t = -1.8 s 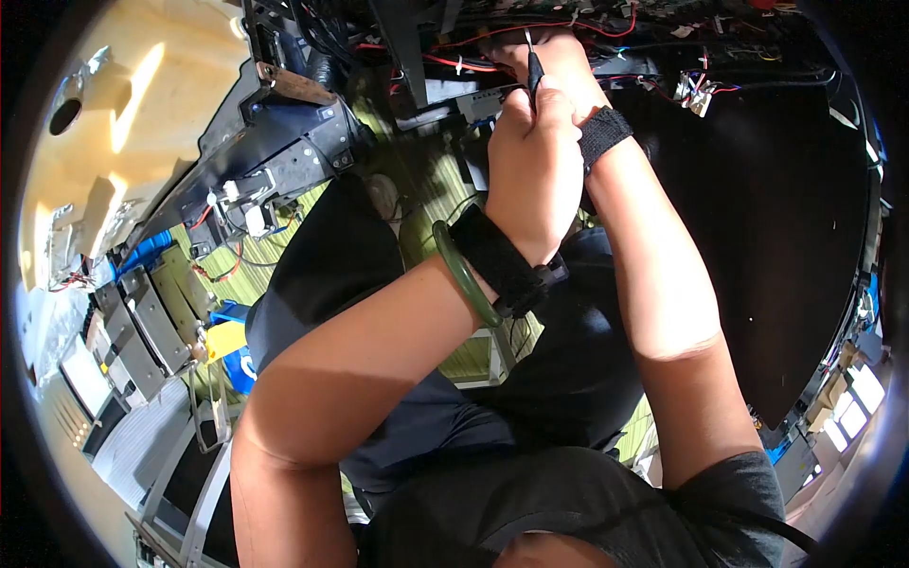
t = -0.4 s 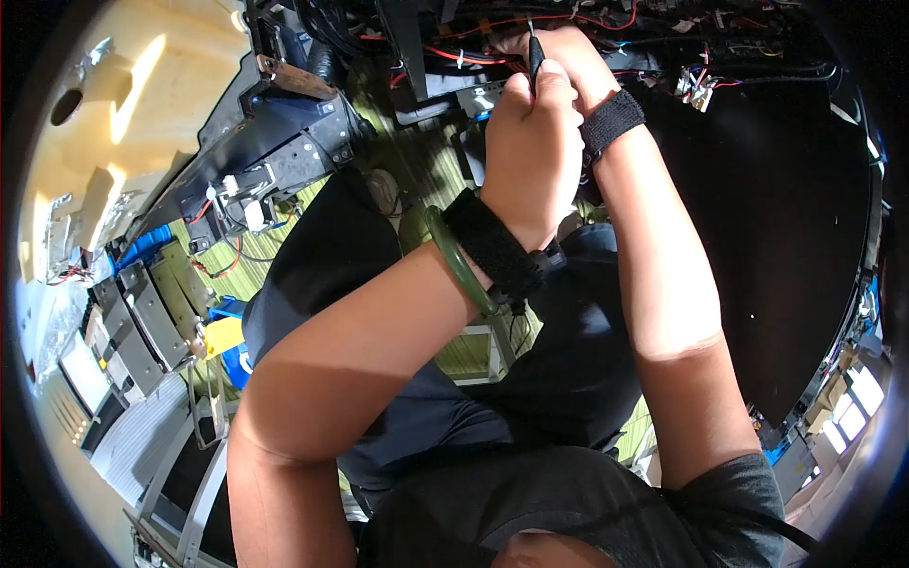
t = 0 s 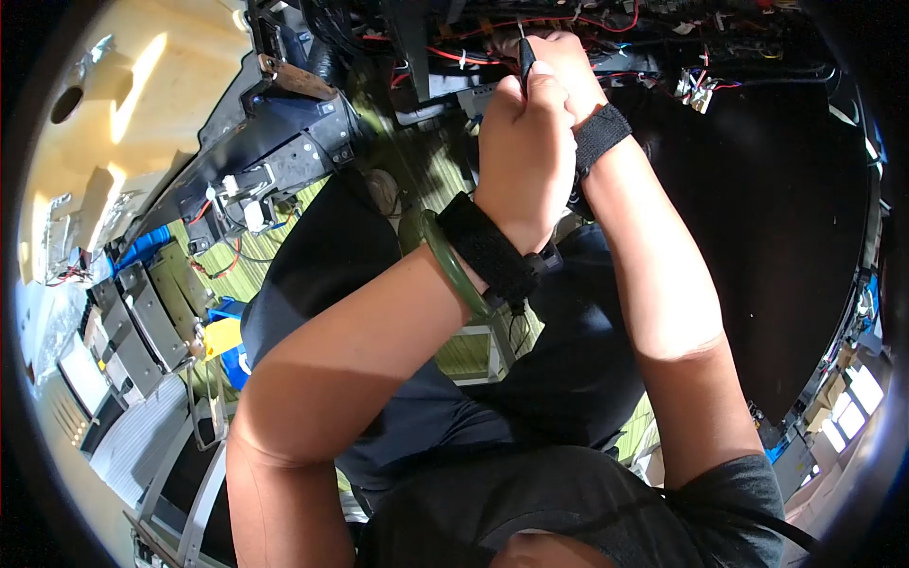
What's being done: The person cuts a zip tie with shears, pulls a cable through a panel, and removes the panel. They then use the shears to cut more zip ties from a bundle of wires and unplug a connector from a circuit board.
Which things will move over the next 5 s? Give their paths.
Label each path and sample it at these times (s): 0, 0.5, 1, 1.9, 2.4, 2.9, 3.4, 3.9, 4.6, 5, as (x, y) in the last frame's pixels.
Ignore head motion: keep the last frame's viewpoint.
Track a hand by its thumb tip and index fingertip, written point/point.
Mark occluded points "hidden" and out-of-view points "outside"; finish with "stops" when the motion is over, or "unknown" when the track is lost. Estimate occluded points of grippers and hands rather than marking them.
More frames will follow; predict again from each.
black-handled shears: (525, 58) (531, 54) (526, 50) (562, 57) (595, 74) (664, 97) (684, 82) (680, 74) (676, 61) (667, 58)
left hand: (550, 67)/(567, 104) (550, 71)/(566, 106) (543, 59)/(563, 101) (581, 75)/(596, 111) (618, 90)/(633, 91) (569, 17)/(566, 26) (557, 15)/(564, 22) (616, 33)/(606, 28) (590, 23)/(592, 25) (584, 16)/(583, 18)
right hand: (517, 44)/(518, 58) (517, 47)/(506, 55) (502, 40)/(513, 65) (527, 38)/(520, 51) (603, 128)/(591, 80) (673, 134)/(668, 124) (688, 119)/(689, 107) (686, 99)/(692, 89) (668, 83)/(685, 71) (662, 82)/(673, 69)

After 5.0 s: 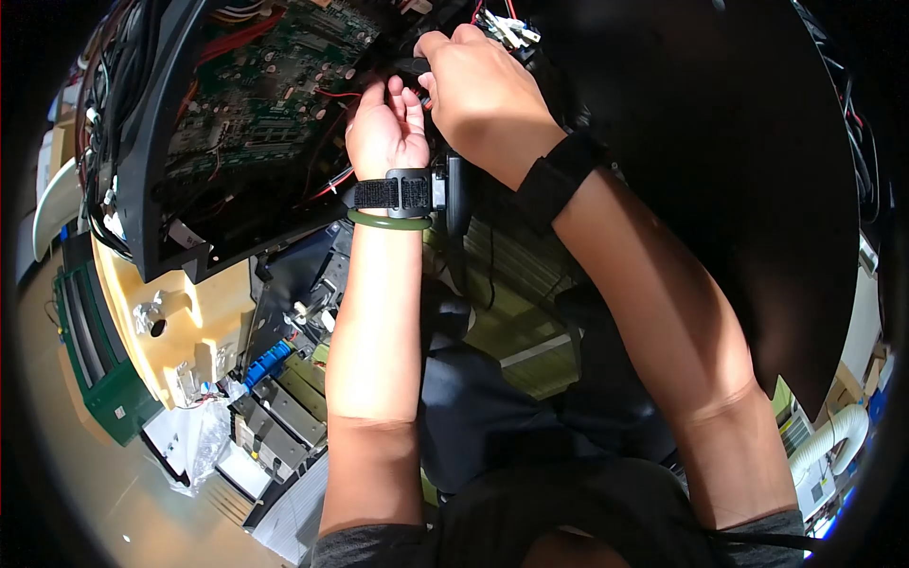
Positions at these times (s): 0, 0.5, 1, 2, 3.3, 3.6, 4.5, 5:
black-handled shears: (413, 65) (415, 65) (411, 70) (372, 82) (358, 86) (364, 95) (268, 124) (296, 112)
left hand: (376, 79)/(381, 77) (377, 78)/(382, 76) (387, 84)/(400, 93) (321, 99)/(332, 98) (316, 137)/(326, 132) (312, 132)/(322, 130) (222, 171)/(235, 158) (209, 183)/(215, 165)
right hand: (425, 90)/(437, 59) (427, 91)/(437, 59) (432, 82)/(435, 59) (371, 99)/(374, 66) (362, 103)/(364, 69) (368, 103)/(372, 72) (292, 122)/(269, 94) (314, 129)/(308, 95)

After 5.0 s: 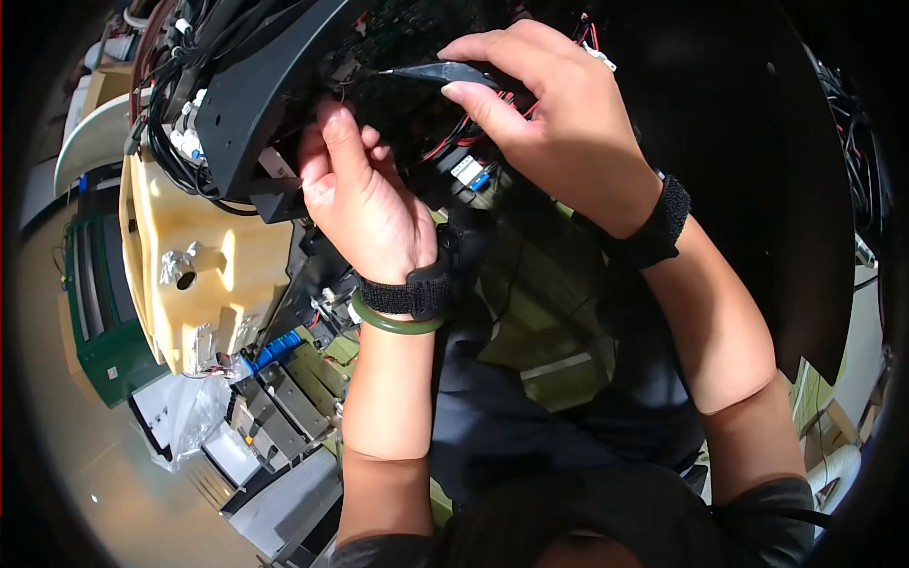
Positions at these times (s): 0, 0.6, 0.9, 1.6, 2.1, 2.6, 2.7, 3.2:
black-handled shears: (452, 72) (565, 17) (557, 20) (566, 14) outside (568, 1) (566, 3) (560, 4)
left hand: (331, 115)/(335, 102) (431, 56)/(416, 43) (451, 38)/(423, 18) (458, 4)/outside (457, 7)/outside (461, 7)/outside (461, 6)/outside (462, 17)/(453, 3)
right hand: (467, 91)/(465, 61) (565, 21)/outside (556, 34)/(563, 0) (570, 31)/(588, 25) (574, 21)/(591, 6) (572, 21)/(588, 11) (565, 22)/(585, 11) (551, 22)/(572, 9)

